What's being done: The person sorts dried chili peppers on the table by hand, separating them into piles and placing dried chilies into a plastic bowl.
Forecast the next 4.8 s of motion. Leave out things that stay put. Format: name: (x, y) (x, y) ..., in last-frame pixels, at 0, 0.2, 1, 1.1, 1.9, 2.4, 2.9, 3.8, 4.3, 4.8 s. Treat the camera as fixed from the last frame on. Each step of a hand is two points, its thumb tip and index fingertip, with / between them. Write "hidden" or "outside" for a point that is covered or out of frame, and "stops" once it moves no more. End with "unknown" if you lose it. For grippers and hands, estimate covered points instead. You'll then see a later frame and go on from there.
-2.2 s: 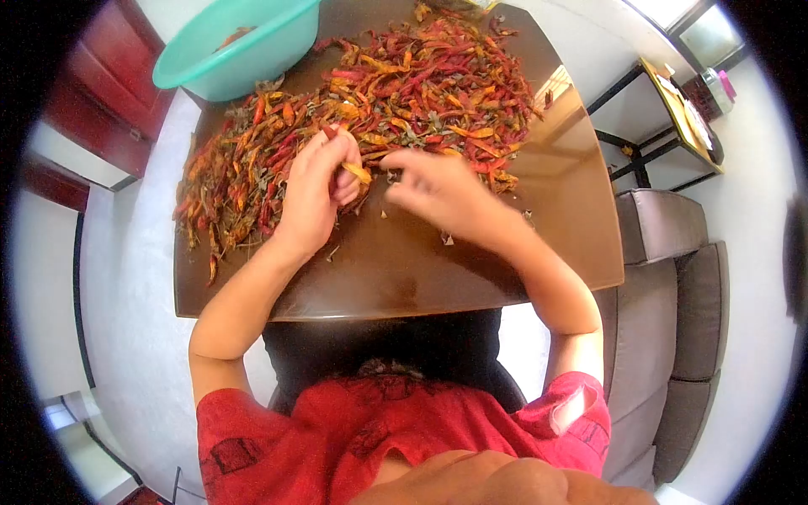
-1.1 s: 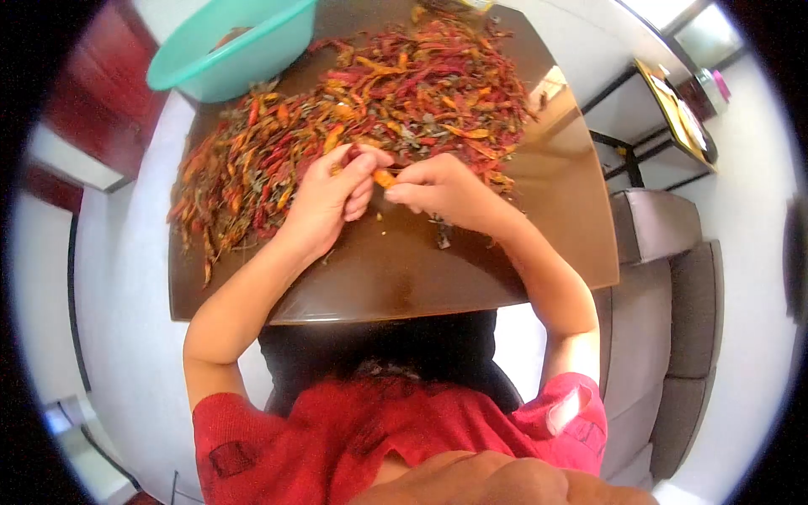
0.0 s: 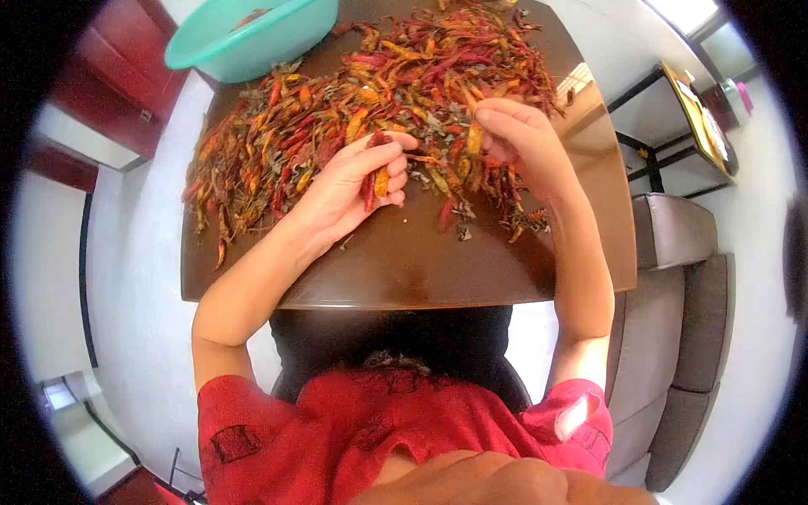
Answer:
handful of red and orange dried chilies: (376, 177) (383, 177) (370, 180) (363, 178) (310, 140) (306, 141) (308, 135) (342, 187) (362, 185) (306, 82)
yellow dried chili: (475, 135) (436, 158) (397, 164) (391, 160) (309, 117) (305, 116) (309, 114) (354, 169) (365, 184) hidden
curled red dried chili: (447, 212) (300, 281) (300, 281) (300, 281) (300, 281) (300, 281) (266, 294) (372, 127) hidden hidden
left hand: (397, 142)/(412, 146) (413, 152)/(421, 151) (386, 123)/(398, 140) (384, 125)/(396, 148) (307, 82)/(319, 89) (307, 82)/(319, 86) (306, 82)/(320, 86) (376, 129)/(384, 139) (401, 154)/(407, 155) (321, 34)/(327, 36)
right hand: (482, 113)/(472, 119) (446, 138)/(435, 143) (409, 186)/(411, 179) (405, 193)/(405, 184) (329, 248)/(329, 243) (306, 278)/(304, 269) (285, 320)/(281, 300) (386, 143)/(377, 125) (413, 151)/(427, 147) (571, 71)/(565, 63)

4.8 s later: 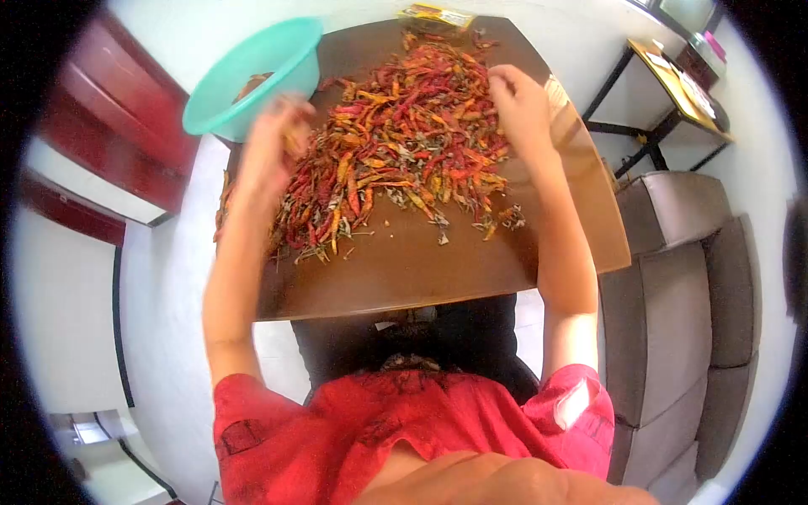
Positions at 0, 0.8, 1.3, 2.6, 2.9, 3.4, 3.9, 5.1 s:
plump orange dried chili: hidden hidden hidden (436, 138) (424, 119) (369, 162) (328, 149) (328, 183)
bright red dried chili: hidden hidden hidden (393, 176) (393, 176) (393, 176) (393, 176) (338, 163)
left hand: (297, 103)/(302, 103) (368, 76)/(362, 54) (402, 123)/(405, 105) (367, 171)/(377, 166) (372, 166)/(380, 156) (360, 157)/(366, 155) (316, 139)/(325, 136) (320, 143)/(336, 147)
right hand: (495, 78)/(492, 73) (462, 186)/(477, 169) (455, 165)/(463, 159) (452, 151)/(461, 152) (442, 136)/(448, 136) (393, 181)/(397, 174) (381, 219)/(373, 211) (397, 173)/(415, 170)

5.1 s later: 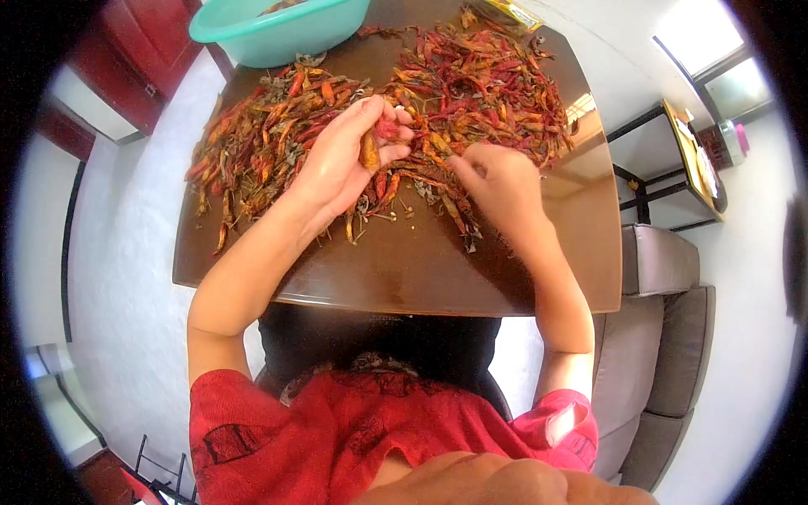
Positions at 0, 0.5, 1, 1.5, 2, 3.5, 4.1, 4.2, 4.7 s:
plump orange dried chili: (369, 150) (373, 175) (401, 153) (397, 151) (356, 147) hidden (366, 164) (364, 171) hidden
bright red dried chili: (386, 129) (400, 139) (413, 149) (408, 146) hidden hidden hidden hidden hidden
handful of mixed dried chilies: hidden hidden hidden hidden (362, 123) (423, 179) (372, 141) (368, 143) (386, 152)
left hand: (376, 96)/(395, 109) (401, 123)/(419, 127) (437, 153)/(443, 142) (430, 145)/(429, 146) (362, 84)/(372, 102) (444, 186)/(439, 189) (380, 103)/(391, 111) (380, 107)/(392, 113) (402, 117)/(413, 150)
right hand: (451, 164)/(469, 167) (475, 155)/(490, 148) (469, 156)/(469, 174) (432, 182)/(444, 202) (419, 202)/(412, 163) (444, 161)/(457, 178) (485, 145)/(484, 143) (496, 156)/(502, 154) (493, 145)/(478, 147)

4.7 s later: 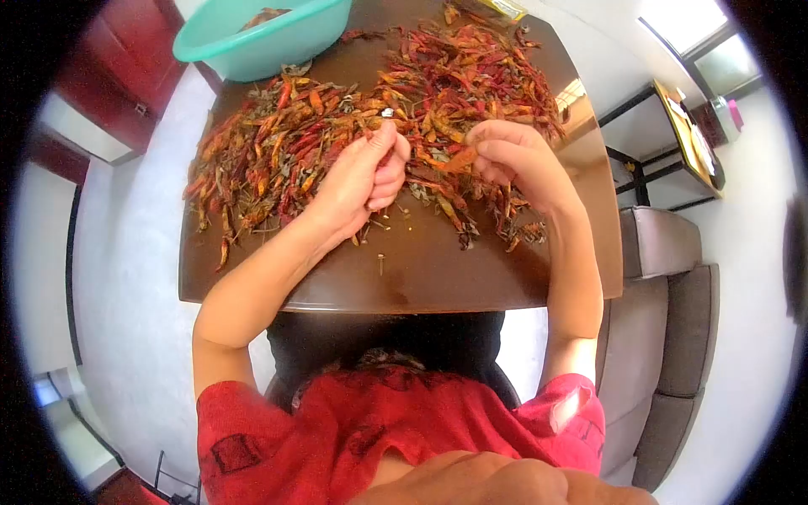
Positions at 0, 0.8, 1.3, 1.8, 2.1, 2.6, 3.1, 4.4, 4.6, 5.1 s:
handful of mixed dried chilies: (376, 158) (394, 151) (393, 148) (362, 171) (380, 163) (391, 171) (406, 181) outside (267, 13) hidden
orange-brown dried chili: (460, 160) (438, 151) (432, 153) hidden hidden hidden hidden hidden hidden hidden
long orange dried chili: hidden hidden hidden (431, 151) (435, 167) (434, 206) (445, 217) hidden hidden hidden
left hand: (389, 122)/(403, 155) (425, 157)/(421, 162) (425, 154)/(424, 137) (386, 118)/(383, 144) (409, 138)/(420, 146) (426, 158)/(414, 177) (437, 189)/(430, 187) outside outside (470, 215)/(480, 204)
right hand: (481, 143)/(467, 146) (459, 139)/(450, 146) (441, 151)/(434, 154) (442, 161)/(444, 153) (440, 152)/(427, 165) (449, 142)/(443, 155) (439, 166)/(444, 179) (435, 176)/(435, 177) (448, 164)/(446, 164) (534, 128)/(535, 134)

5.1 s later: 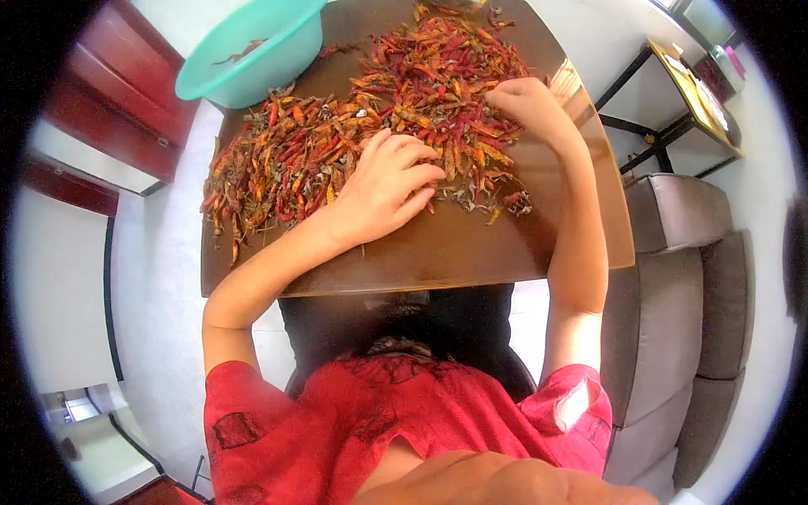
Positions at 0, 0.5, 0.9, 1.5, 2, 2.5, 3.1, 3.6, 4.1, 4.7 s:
dark red dried chili: hidden (448, 112) (383, 156) (397, 163) (358, 165) (356, 161) (360, 171) (356, 152) (355, 181) (343, 164)
slender red dried chili: hidden hidden hidden hidden hidden hidden (422, 121) (389, 153) (374, 140) (347, 150)
left hand: (428, 189)/(436, 176) (389, 159)/(399, 150) (374, 140)/(390, 144) (393, 169)/(389, 161) (368, 138)/(366, 155) (358, 129)/(365, 143) (367, 141)/(378, 132) (383, 151)/(384, 143) (373, 141)/(374, 143) (344, 122)/(358, 129)
right hand: (491, 97)/(498, 104) (464, 132)/(484, 141) (392, 183)/(404, 184) (403, 151)/(418, 164) (438, 133)/(444, 141) (442, 139)/(430, 123) (426, 110)/(434, 121) (393, 144)/(403, 155) (391, 150)/(387, 157) (392, 220)/(408, 212)

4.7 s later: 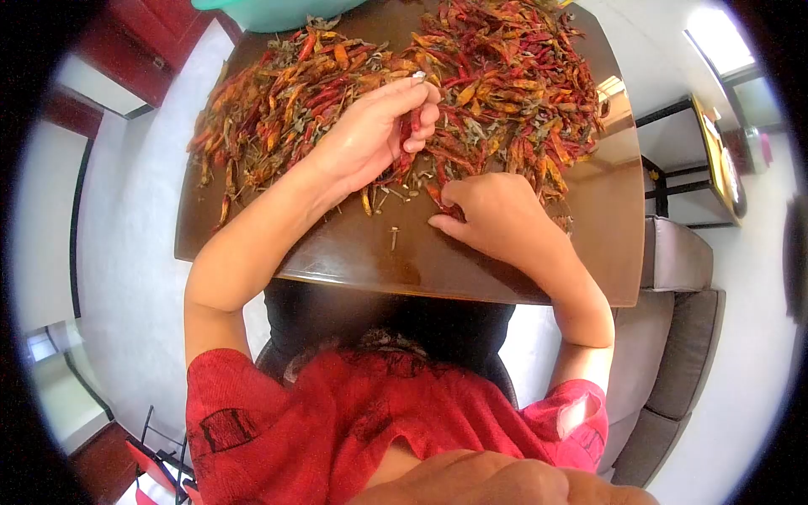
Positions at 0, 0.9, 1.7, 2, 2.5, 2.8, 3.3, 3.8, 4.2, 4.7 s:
dark red dried chili: (405, 136) (404, 158) (390, 144) (385, 139) (393, 142) (398, 144) (406, 147) (412, 176) (418, 175) hidden
red-orange dried chili: (444, 206) (446, 129) (429, 105) (382, 107) (426, 111) (420, 114) (411, 120) hidden hidden hidden
thin red dried chili: hidden (436, 174) (436, 174) (435, 177) (464, 125) (455, 135) hidden hidden hidden hidden
long yellow dried chili: hidden hidden hidden hidden hidden hidden hidden hidden (554, 124) (476, 150)
left hand: (424, 85)/(438, 99) (441, 95)/(444, 108) (417, 77)/(426, 94) (380, 53)/(394, 70) (459, 114)/(470, 124) (451, 111)/(454, 114) (424, 85)/(429, 99) (445, 104)/(451, 116) (454, 114)/(459, 125) (466, 132)/(472, 133)
right hand: (444, 218)/(461, 212) (467, 142)/(457, 152) (474, 137)/(472, 148) (436, 186)/(461, 184) (482, 129)/(473, 153) (449, 162)/(448, 180) (567, 107)/(567, 113) (553, 168)/(575, 171) (563, 139)/(567, 155) (500, 145)/(502, 171)

